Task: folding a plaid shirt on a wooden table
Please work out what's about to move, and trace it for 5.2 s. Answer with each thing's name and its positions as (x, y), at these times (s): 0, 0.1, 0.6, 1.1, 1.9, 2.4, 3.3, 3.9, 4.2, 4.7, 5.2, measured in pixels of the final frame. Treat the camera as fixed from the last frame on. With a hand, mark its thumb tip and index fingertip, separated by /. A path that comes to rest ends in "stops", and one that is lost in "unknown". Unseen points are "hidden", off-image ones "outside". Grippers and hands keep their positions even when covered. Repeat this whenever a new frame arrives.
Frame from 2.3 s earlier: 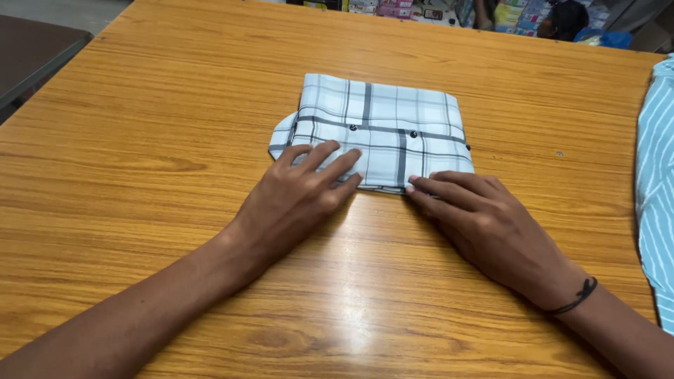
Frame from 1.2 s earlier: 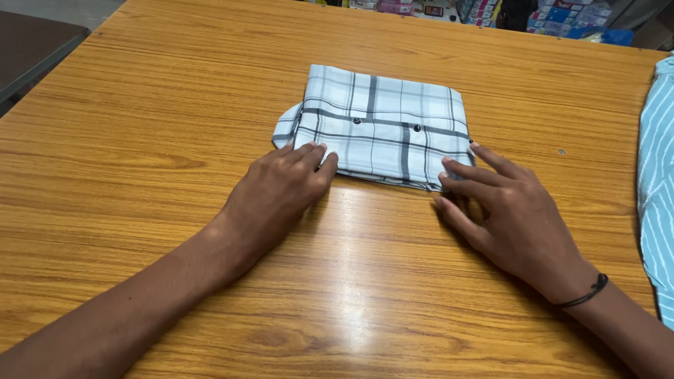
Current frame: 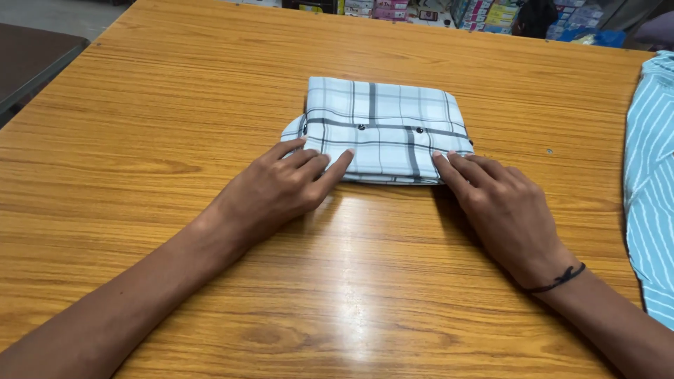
left hand: (312, 172)/(347, 154) (310, 175)/(344, 154) (302, 180)/(339, 152) (295, 181)/(322, 157) (294, 193)/(356, 165) (283, 181)/(312, 153) (285, 178)/(302, 158) (285, 176)/(297, 162) (282, 175)/(295, 163) (284, 175)/(294, 162) (282, 171)/(291, 158)
right hand: (463, 186)/(439, 154) (461, 187)/(437, 155) (439, 200)/(425, 166) (454, 199)/(413, 167) (443, 207)/(397, 174) (462, 198)/(442, 185) (467, 199)/(455, 184) (471, 203)/(460, 183) (470, 206)/(467, 183) (456, 211)/(474, 188) (469, 204)/(476, 183)

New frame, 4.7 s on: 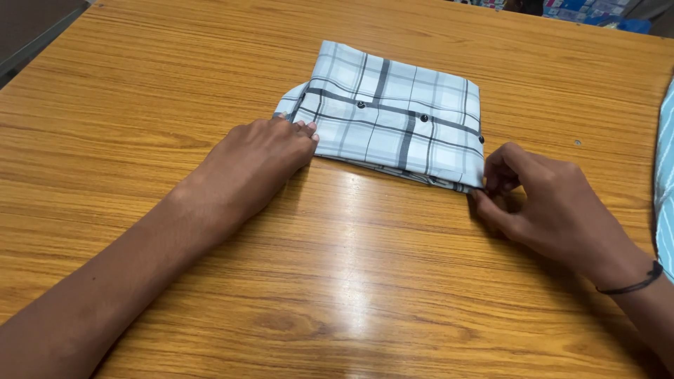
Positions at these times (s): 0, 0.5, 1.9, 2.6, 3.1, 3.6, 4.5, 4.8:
light blue plaid shirt: (388, 114) (385, 113) (444, 129) (443, 120) (417, 128) (413, 122) stops
left hand: (290, 157)/(301, 143) (288, 152)/(298, 139) (391, 284)/(394, 262) (348, 179)/(357, 153) (336, 171)/(341, 141) (337, 155)/(329, 145) (329, 165)/(336, 142) (324, 167)/(337, 143)
right hand: (471, 202)/(492, 178) (486, 195)/(495, 173) (501, 152)/(502, 137) (495, 200)/(449, 178) (494, 191)/(477, 168) (502, 155)/(502, 147) (493, 158)/(494, 149) (490, 160)/(493, 152)

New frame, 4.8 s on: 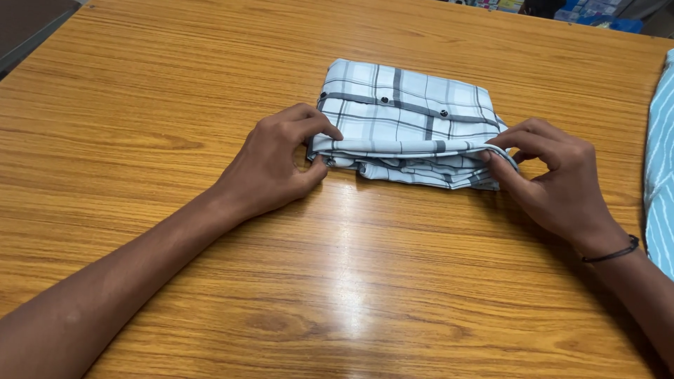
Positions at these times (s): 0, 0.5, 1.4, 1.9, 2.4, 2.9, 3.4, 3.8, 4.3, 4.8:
light blue plaid shirt: (409, 124) (408, 126) (403, 155) (430, 162) (417, 137) (410, 120) (410, 122) (405, 128) (405, 154) (393, 154)
left hand: (323, 164)/(335, 141) (330, 165)/(336, 142) (370, 260)/(400, 247) (380, 237)/(385, 207) (369, 210)/(373, 178) (351, 180)/(363, 170) (362, 192)/(372, 166) (350, 184)/(372, 175) (387, 227)/(403, 197) (333, 165)/(339, 121)
right hand: (486, 157)/(489, 149) (483, 182)/(471, 158) (483, 152)/(486, 157) (476, 167)/(466, 132) (440, 222)/(434, 180) (452, 202)/(446, 185) (449, 200)/(442, 185) (432, 212)/(430, 198) (500, 160)/(492, 135) (459, 188)/(451, 139)

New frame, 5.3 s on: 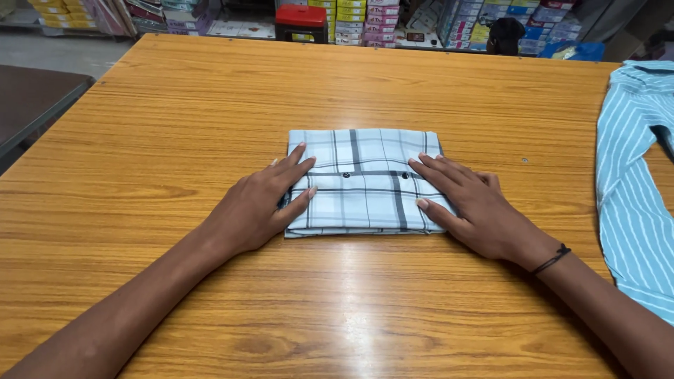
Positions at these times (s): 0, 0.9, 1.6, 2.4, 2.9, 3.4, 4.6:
light blue plaid shirt: (363, 182) (364, 183) (365, 183) (364, 184) (366, 183) (351, 209) (353, 245)
left hand: (312, 193)/(310, 161) (312, 193)/(312, 165) (312, 195)/(312, 164) (312, 197)/(312, 165) (313, 196)/(313, 165) (292, 165)/(287, 150) (341, 259)/(355, 195)
right hand: (423, 206)/(415, 161) (423, 207)/(415, 162) (425, 207)/(416, 164) (424, 207)/(415, 164) (425, 208)/(416, 165) (416, 223)/(405, 199) (397, 290)/(362, 226)

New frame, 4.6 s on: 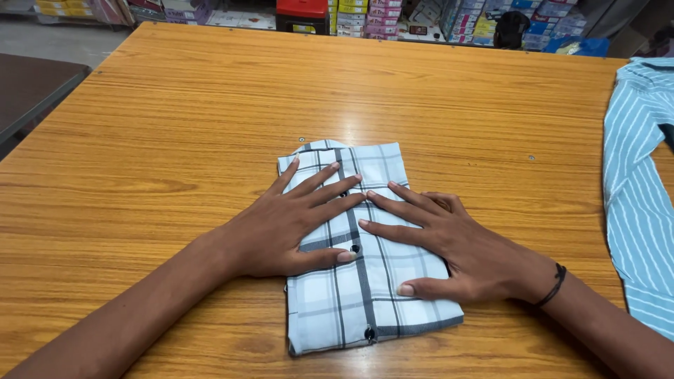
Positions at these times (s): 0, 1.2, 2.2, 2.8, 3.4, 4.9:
light blue plaid shirt: (358, 244) (360, 226) stops
left hand: (345, 259)/(361, 193) (350, 240)/(355, 188) (350, 241)/(354, 183) (360, 254)/(360, 234) (356, 240)/(360, 229) (357, 239)/(358, 230)
right hand: (402, 291)/(367, 225) (408, 257)/(380, 203) (407, 255)/(369, 222) stops

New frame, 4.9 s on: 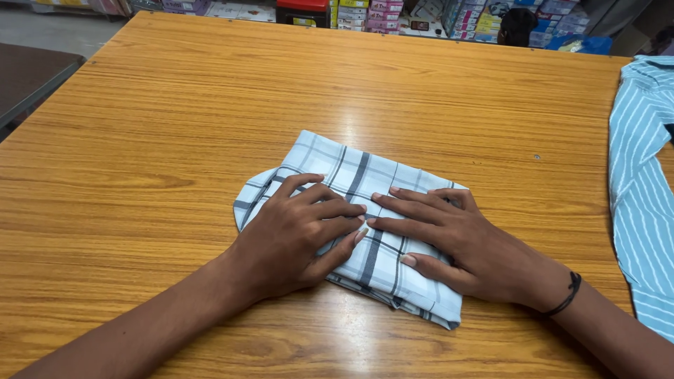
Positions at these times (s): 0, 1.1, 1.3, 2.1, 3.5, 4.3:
left hand: (358, 237)/(359, 228) (357, 243)/(359, 226) (360, 250)/(363, 226) (339, 217)/(335, 169) (341, 221)/(337, 170) (341, 225)/(339, 173)
right hand: (408, 257)/(373, 221) (409, 259)/(375, 220) (420, 262)/(389, 203) (421, 251)/(397, 188) stops

